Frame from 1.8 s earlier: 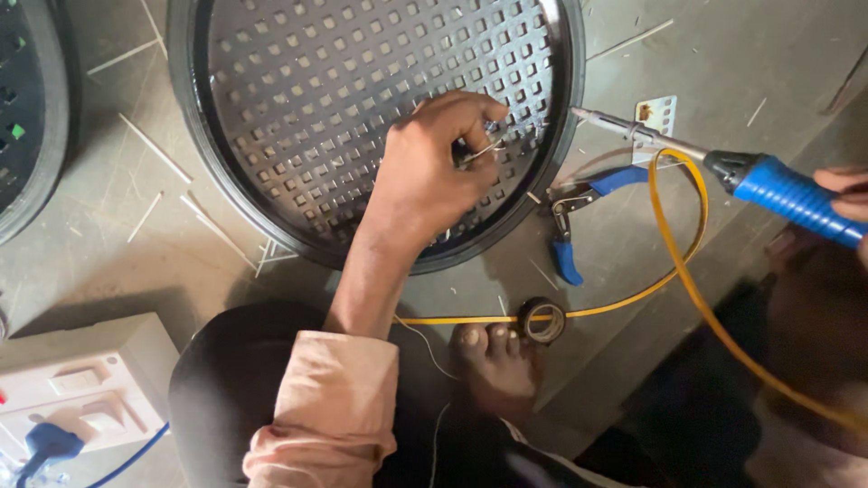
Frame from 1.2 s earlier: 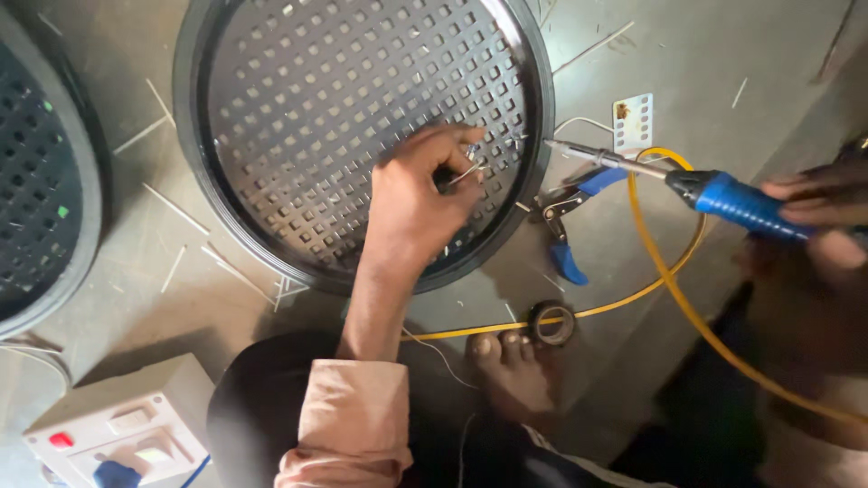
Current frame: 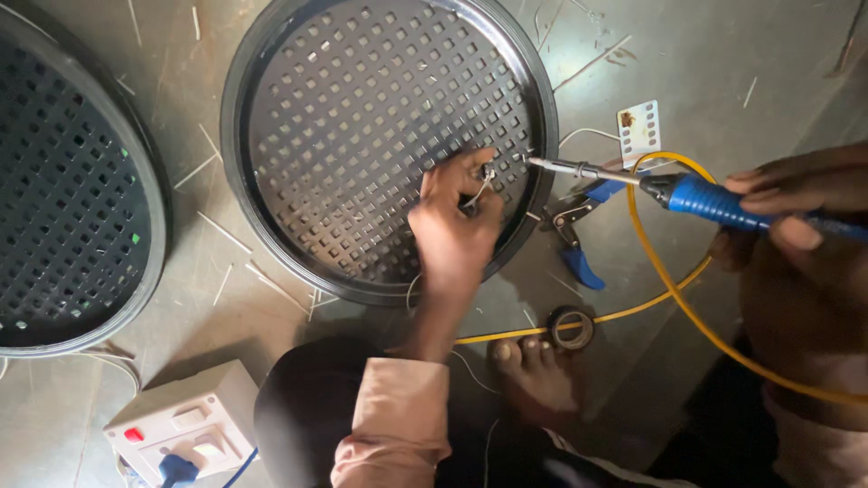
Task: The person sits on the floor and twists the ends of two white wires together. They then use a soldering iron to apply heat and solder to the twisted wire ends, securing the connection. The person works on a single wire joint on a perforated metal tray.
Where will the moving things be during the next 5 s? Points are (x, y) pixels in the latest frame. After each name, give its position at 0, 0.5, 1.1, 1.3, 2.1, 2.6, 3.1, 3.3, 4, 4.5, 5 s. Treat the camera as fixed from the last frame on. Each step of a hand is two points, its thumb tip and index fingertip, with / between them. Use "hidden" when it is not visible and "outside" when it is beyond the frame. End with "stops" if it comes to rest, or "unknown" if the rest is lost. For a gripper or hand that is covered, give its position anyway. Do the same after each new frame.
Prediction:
blue soldering iron with yellow cord: (692, 197) (732, 177) (588, 126) (582, 125) (727, 116) (771, 122) (700, 172) (655, 172) (628, 175) (624, 174) (618, 172)
left hand: (485, 193)/(478, 193) (488, 193)/(481, 198) (497, 185)/(487, 187) (498, 185)/(489, 187) (506, 192)/(495, 194) (498, 187)/(489, 190) (496, 190)/(488, 195) (497, 192)/(489, 196) (502, 190)/(493, 196) stops
right hand: (790, 220)/(762, 224) (818, 224)/(789, 218) (555, 211)/(516, 168) (552, 216)/(514, 169) (638, 190)/(633, 162) (776, 208)/(774, 186) (787, 167)/(761, 156) (734, 175)/(719, 159) (696, 173)/(680, 156) (695, 189)/(680, 162) (686, 181)/(669, 163)

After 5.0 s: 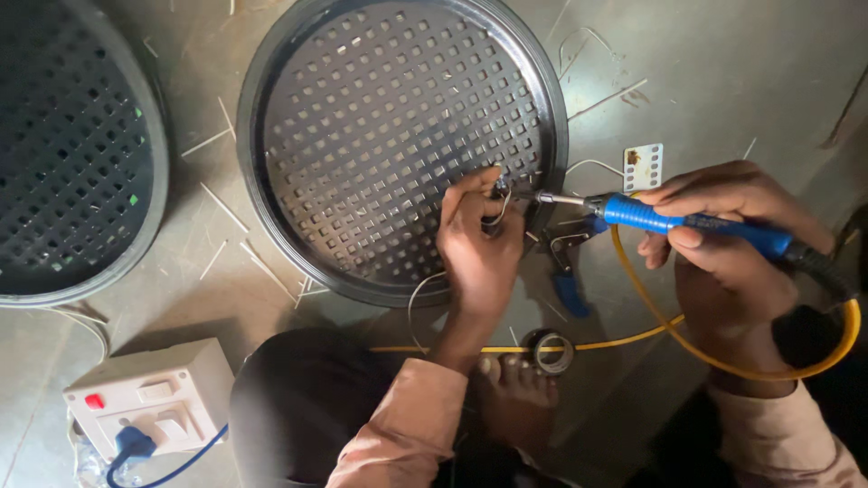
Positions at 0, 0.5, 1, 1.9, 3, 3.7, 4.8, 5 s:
blue soldering iron with yellow cord: (625, 211) (628, 209) (625, 209) (661, 207) (778, 153) (773, 108) (828, 101) (821, 76)
pair of twisted white wires: (503, 183) (504, 184) (500, 186) (505, 189) (509, 183) (515, 179) (522, 183) (541, 196)
left hand: (510, 207)/(503, 212) (510, 207)/(502, 209) (509, 207)/(499, 212) (511, 209)/(501, 214) (516, 207)/(507, 209) (520, 204)/(511, 211) (520, 206)/(516, 200) (526, 223)/(529, 212)
right hand: (687, 229)/(673, 210) (690, 216)/(677, 197) (696, 232)/(684, 219) (729, 217)/(706, 196) outside (852, 149)/(848, 119) outside (760, 186)/(761, 142)

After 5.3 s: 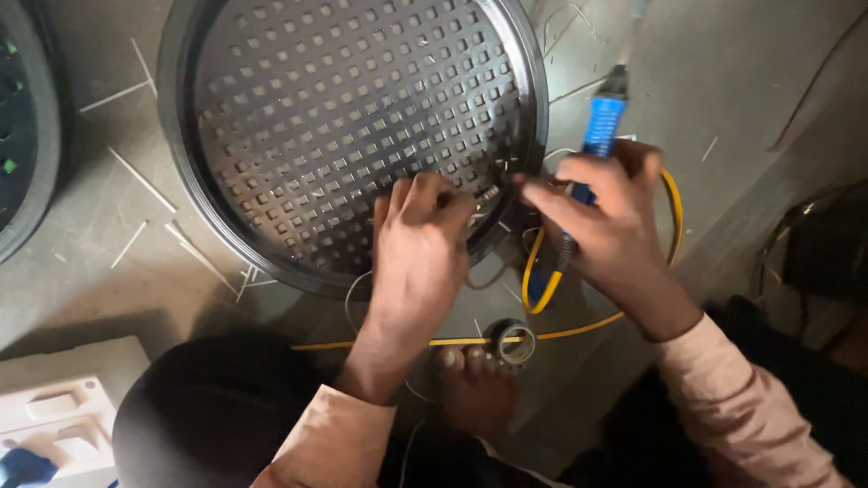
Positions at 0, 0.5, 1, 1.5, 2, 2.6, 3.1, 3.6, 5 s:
blue soldering iron with yellow cord: (606, 118) (550, 137) (543, 140) (541, 143) (539, 147) (532, 155) (530, 154) (533, 158) (559, 306)
pair of twisted white wires: (486, 194) (473, 206) (467, 209) (475, 206) (472, 197) (470, 211) (467, 210) (469, 209) (478, 212)
thin silver solder wire: (347, 298) (352, 298) (347, 306) (341, 304) (351, 307) (400, 393) (401, 397) (399, 400) (359, 303)
left hand: (453, 228)/(467, 211) (469, 239)/(472, 221) (441, 229)/(453, 220) (451, 229)/(458, 201) (453, 216)/(464, 200) (444, 228)/(455, 222) (450, 219)/(453, 213) stops
right hand: (533, 206)/(522, 182) (501, 233)/(482, 192) (497, 230)/(480, 195) (494, 236)/(478, 199) (497, 239)/(479, 200) (497, 244)/(481, 205) (497, 240)/(479, 208) (501, 238)/(487, 210) (583, 364)/(595, 354)

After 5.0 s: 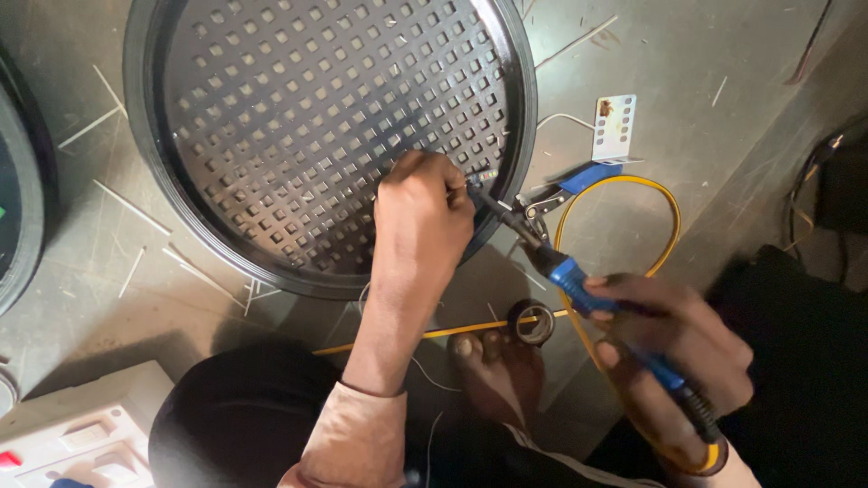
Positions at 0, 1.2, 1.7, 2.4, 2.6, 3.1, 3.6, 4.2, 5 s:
blue soldering iron with yellow cord: (567, 277) (540, 290) (540, 291) (761, 162) (717, 95) (679, 71) (674, 65) (642, 271) (572, 262)
pair of twisted white wires: (473, 182) (473, 178) (474, 177) (476, 175) (469, 173) (469, 174) (468, 174) (474, 163) (468, 158)
right hand: (597, 337)/(611, 323) (556, 354)/(560, 351) (556, 360)/(556, 349) (778, 266)/(762, 237) (800, 155)/(775, 127) (757, 111)/(730, 95) (752, 105)/(727, 83) (711, 331)/(713, 322) (597, 331)/(597, 318)

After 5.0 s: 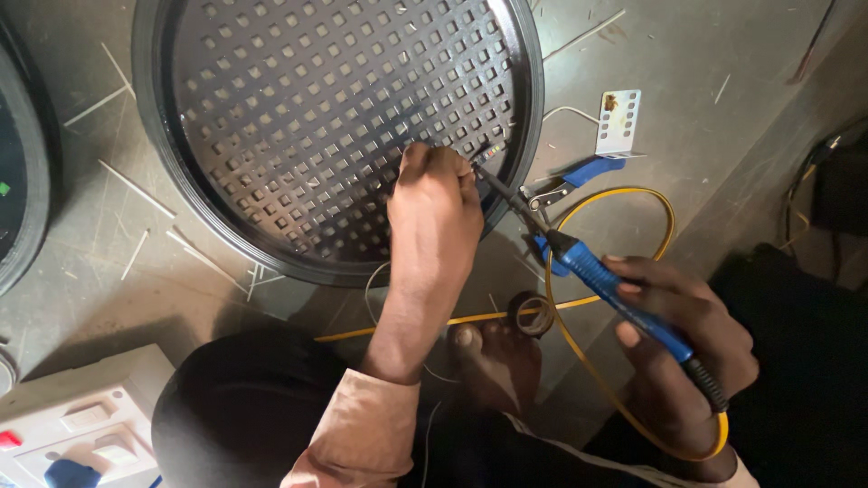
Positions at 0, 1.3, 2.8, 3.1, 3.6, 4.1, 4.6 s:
blue soldering iron with yellow cord: (580, 260) (551, 288) (717, 121) stops
right hand: (606, 326)/(608, 313) (569, 347)/(572, 343) (754, 195)/(783, 151) (726, 204)/(742, 190) (720, 198)/(726, 192) (716, 198)/(717, 194) (714, 198)/(714, 193)

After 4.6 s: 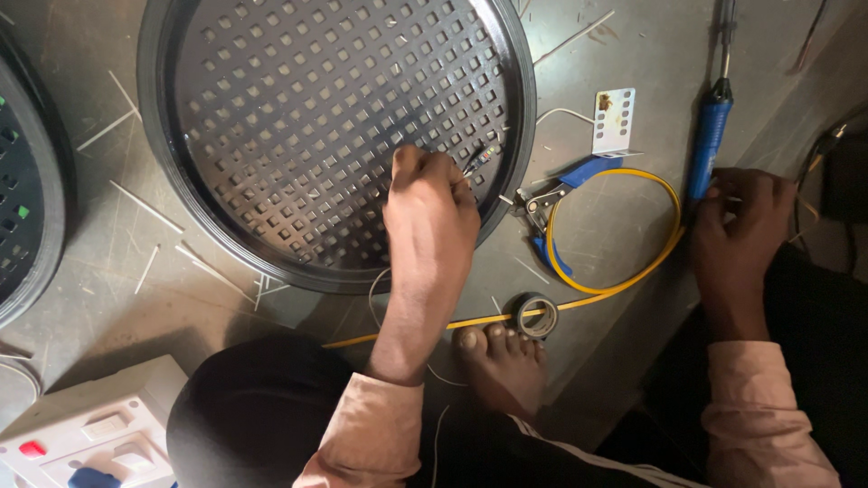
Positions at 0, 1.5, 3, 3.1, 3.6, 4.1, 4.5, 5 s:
pair of twisted white wires: (473, 160) (483, 166) (403, 186) (413, 192) (382, 187) (394, 167) (395, 168) (401, 187)
thin silver solder wire: (370, 290) (433, 369) (452, 351) stops
left hand: (457, 186)/(454, 184) (481, 181)/(466, 182) (400, 149)/(349, 133) (388, 152)/(352, 135) (353, 131)/(286, 146) (356, 80)/(319, 62) (347, 71)/(319, 75) (338, 64)/(312, 69)
right hand: (718, 197)/(718, 193) (717, 198)/(715, 192) (442, 265)/(447, 245) (447, 272)/(447, 243) (434, 256)/(435, 231) (431, 234)/(447, 231) (438, 244)/(443, 233) (452, 266)/(470, 251)

